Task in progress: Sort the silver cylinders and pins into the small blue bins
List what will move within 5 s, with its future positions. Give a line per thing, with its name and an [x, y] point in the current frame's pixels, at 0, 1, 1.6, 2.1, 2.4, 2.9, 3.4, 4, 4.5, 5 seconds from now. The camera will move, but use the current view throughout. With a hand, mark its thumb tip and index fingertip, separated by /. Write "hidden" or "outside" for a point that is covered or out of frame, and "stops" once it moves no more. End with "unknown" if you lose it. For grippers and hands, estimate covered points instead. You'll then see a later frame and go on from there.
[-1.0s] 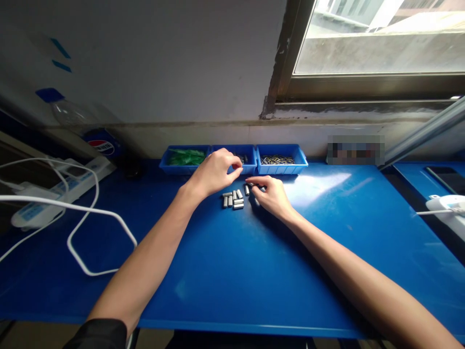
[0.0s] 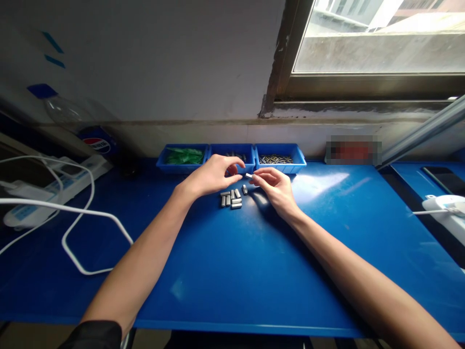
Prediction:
silver cylinder: [232, 194] [232, 194] hidden hidden hidden [246, 178] [241, 170] hidden hidden hidden
silver cylinder: hidden hidden hidden hidden hidden [221, 192] [221, 192] [223, 188] [235, 182] [244, 181]
left hand: [243, 178]/[247, 170] [232, 188]/[241, 188] [233, 190]/[240, 191] [233, 190]/[241, 193] [234, 189]/[243, 190] [253, 178]/[251, 175] [244, 173]/[243, 167] [221, 193]/[229, 190] [237, 188]/[241, 185] [246, 183]/[244, 176]

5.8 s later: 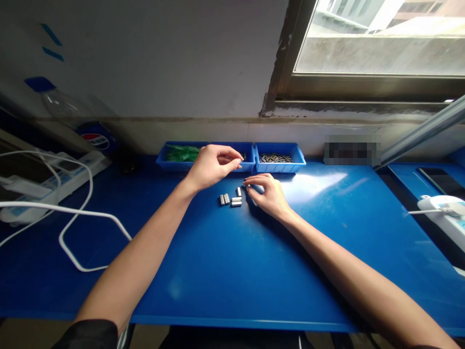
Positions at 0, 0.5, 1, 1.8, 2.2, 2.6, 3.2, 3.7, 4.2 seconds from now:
silver cylinder: [238, 191] [238, 191] [238, 191] [238, 191] [238, 189] [237, 178] [243, 174] [235, 154] hidden
left hand: [247, 163]/[244, 161] [247, 168]/[246, 168] [253, 180]/[255, 176] [240, 179]/[249, 180] [234, 190]/[243, 193] [241, 183]/[247, 183] [249, 173]/[247, 171] [240, 159]/[238, 152] [226, 207]/[233, 195]
right hand: [248, 188]/[242, 186] [252, 178]/[254, 174] [256, 177]/[255, 174] [256, 175]/[256, 177] [259, 173]/[259, 174] [259, 173]/[260, 175] [255, 180]/[255, 174] [254, 180]/[254, 177] [245, 188]/[246, 183]

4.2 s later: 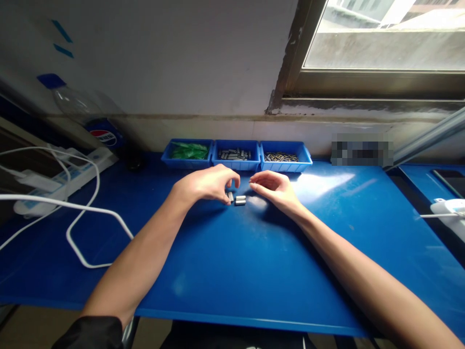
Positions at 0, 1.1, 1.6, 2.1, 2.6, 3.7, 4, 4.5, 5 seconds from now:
silver cylinder: [227, 197] [252, 175] [237, 153] hidden hidden hidden hidden hidden hidden
silver cylinder: [231, 197] [231, 197] [231, 197] [235, 189] [245, 177] hidden hidden hidden hidden
silver cylinder: [240, 202] [240, 202] [240, 202] [240, 202] [240, 202] [240, 202] [245, 194] [233, 184] [249, 179]
left hand: [230, 205]/[237, 193] [252, 179]/[253, 170] [242, 156]/[239, 151] [237, 196]/[238, 191] [243, 183]/[248, 179] [251, 182]/[257, 181] [243, 194]/[255, 198] [230, 188]/[238, 191] [250, 180]/[252, 177]
right hand: [250, 186]/[251, 181] [257, 179]/[257, 179] [257, 179]/[257, 178] [256, 180]/[256, 180] [256, 180]/[256, 180] [263, 175]/[261, 173] stops

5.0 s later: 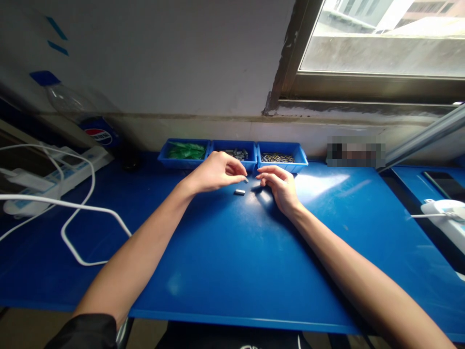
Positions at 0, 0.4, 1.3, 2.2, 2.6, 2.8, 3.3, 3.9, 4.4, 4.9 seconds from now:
silver cylinder: [240, 192] [240, 192] [240, 188] [249, 181] [254, 179] [245, 169] [234, 154] hidden hidden hidden
left hand: [246, 181]/[248, 178] [253, 175]/[248, 178] [246, 192]/[249, 190] [252, 183]/[256, 177] [253, 185]/[255, 181] [249, 173]/[249, 168] [237, 156]/[237, 156] [215, 165]/[217, 163] [214, 169]/[217, 171] [211, 175]/[215, 179]

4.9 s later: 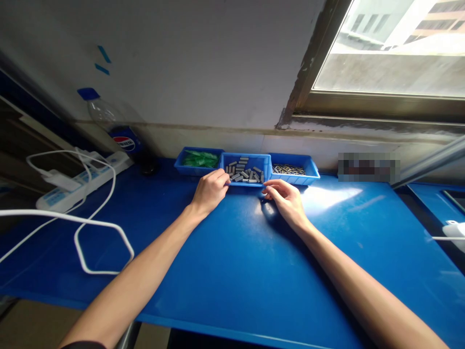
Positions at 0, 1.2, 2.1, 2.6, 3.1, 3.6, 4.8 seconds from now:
left hand: [223, 183]/[227, 187] [267, 179]/[270, 185] [261, 182]/[270, 173] [215, 177]/[221, 175] [196, 176]/[203, 179] [195, 170]/[204, 166] [246, 198]/[242, 203]
right hand: [267, 188]/[264, 186] [306, 187]/[302, 188] [300, 182]/[299, 175] [231, 176]/[225, 167] [215, 175]/[218, 181] [220, 177]/[215, 175] [259, 200]/[269, 211]

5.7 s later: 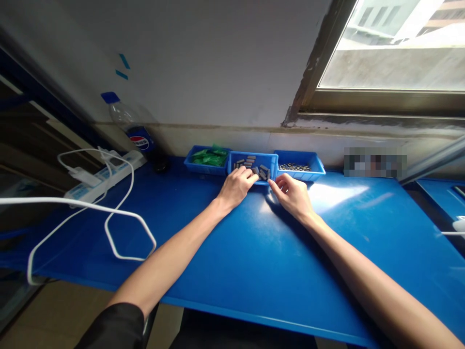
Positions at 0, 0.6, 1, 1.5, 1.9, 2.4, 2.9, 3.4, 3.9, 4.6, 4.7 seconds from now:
blue bin with metal pins: [299, 167] [299, 167] [299, 167] [299, 167] [299, 167] [299, 167] [299, 167] [297, 165] [303, 165] [244, 160] [243, 162]
left hand: [251, 180]/[254, 182] [264, 194]/[265, 185] [263, 193]/[260, 188] [264, 193]/[261, 187] [265, 193]/[263, 181] [266, 195]/[264, 190] [252, 208]/[258, 193] [260, 188]/[264, 181] [261, 185]/[262, 170] [242, 173]/[224, 134] [244, 178]/[227, 135]
right hand: [269, 183]/[274, 187] [270, 183]/[277, 185] [270, 183]/[278, 188] [274, 185]/[280, 190] [273, 187]/[279, 192] [277, 184]/[274, 186] [265, 162]/[276, 164] [291, 173]/[291, 167] [301, 174]/[305, 172] [257, 200]/[267, 179] [263, 193]/[266, 177]

